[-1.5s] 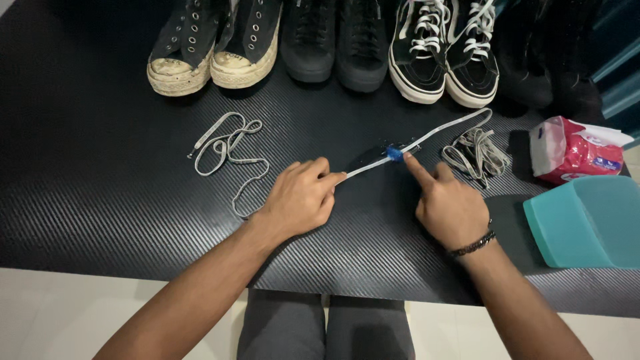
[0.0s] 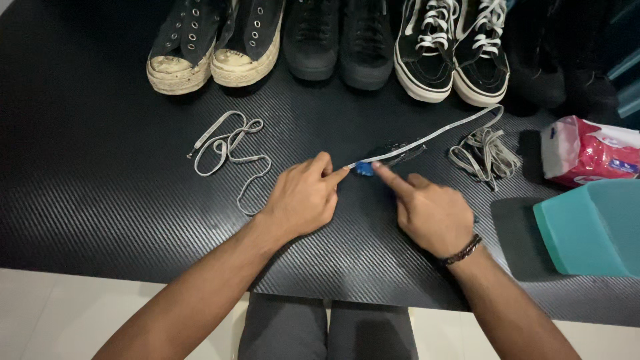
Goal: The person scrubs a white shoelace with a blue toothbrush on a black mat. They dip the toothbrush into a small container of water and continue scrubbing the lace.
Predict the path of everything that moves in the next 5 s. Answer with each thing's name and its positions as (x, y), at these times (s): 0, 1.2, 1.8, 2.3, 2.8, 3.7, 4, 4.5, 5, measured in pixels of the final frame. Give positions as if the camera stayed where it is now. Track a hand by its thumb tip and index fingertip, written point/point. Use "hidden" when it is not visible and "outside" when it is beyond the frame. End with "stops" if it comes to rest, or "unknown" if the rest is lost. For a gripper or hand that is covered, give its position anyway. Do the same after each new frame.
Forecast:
blue toothbrush: (367, 169) (382, 152) (375, 164) (382, 157) (394, 152) (405, 149) (376, 164) (390, 157) (403, 152)
right hand: (400, 200)/(377, 169) (413, 186)/(392, 156) (410, 199)/(383, 165) (413, 195)/(391, 160) (427, 189)/(404, 155) (435, 184)/(414, 153) (412, 196)/(385, 166) (423, 193)/(400, 162) (435, 190)/(413, 158)

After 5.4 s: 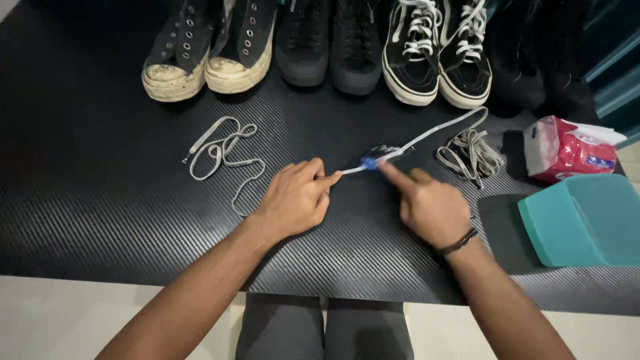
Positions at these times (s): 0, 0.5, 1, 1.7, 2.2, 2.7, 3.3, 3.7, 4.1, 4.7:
blue toothbrush: (371, 163) (364, 167) (393, 161) (372, 154) (382, 151) (384, 151) (395, 146) (388, 147) (378, 154) (396, 146)
right hand: (407, 194)/(379, 165) (401, 197)/(374, 169) (423, 185)/(403, 161) (405, 186)/(382, 155) (412, 184)/(391, 155) (415, 184)/(395, 154) (426, 177)/(405, 150) (417, 179)/(397, 149) (410, 186)/(387, 158) (426, 177)/(404, 148)

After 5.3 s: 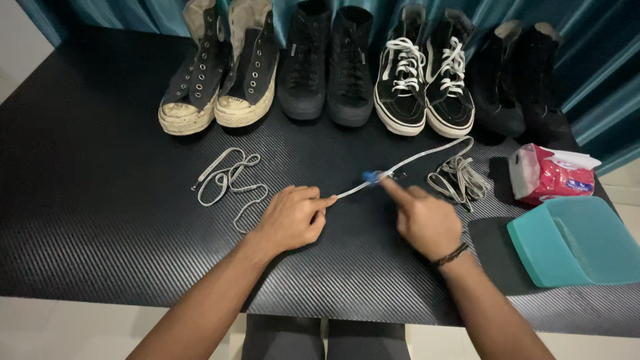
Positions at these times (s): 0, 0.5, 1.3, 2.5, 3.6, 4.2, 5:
blue toothbrush: (372, 177) (366, 180) (382, 176) (366, 188) (393, 175) (409, 168) (358, 193)
right hand: (404, 209)/(381, 180) (400, 212)/(376, 183) (411, 208)/(392, 180) (399, 215)/(377, 191) (420, 204)/(402, 178) (433, 198)/(418, 170) (391, 223)/(369, 194)

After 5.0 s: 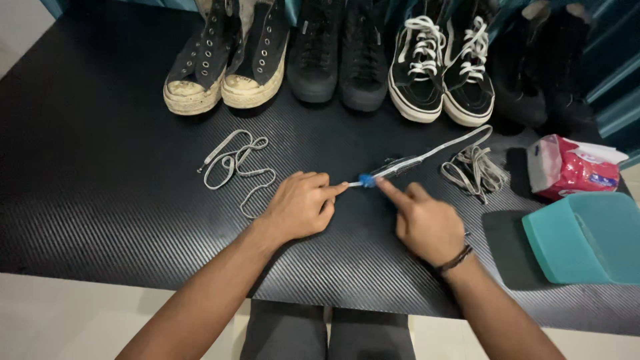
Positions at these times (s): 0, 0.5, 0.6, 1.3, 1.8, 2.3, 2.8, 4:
blue toothbrush: (368, 181) (379, 173) (377, 179) (371, 174) (386, 166) (376, 176) (394, 171) (387, 167)
right hand: (401, 213)/(380, 182) (411, 206)/(391, 177) (409, 206)/(387, 182) (403, 209)/(380, 179) (415, 204)/(395, 171) (408, 209)/(388, 178) (424, 203)/(406, 174) (416, 203)/(397, 171)

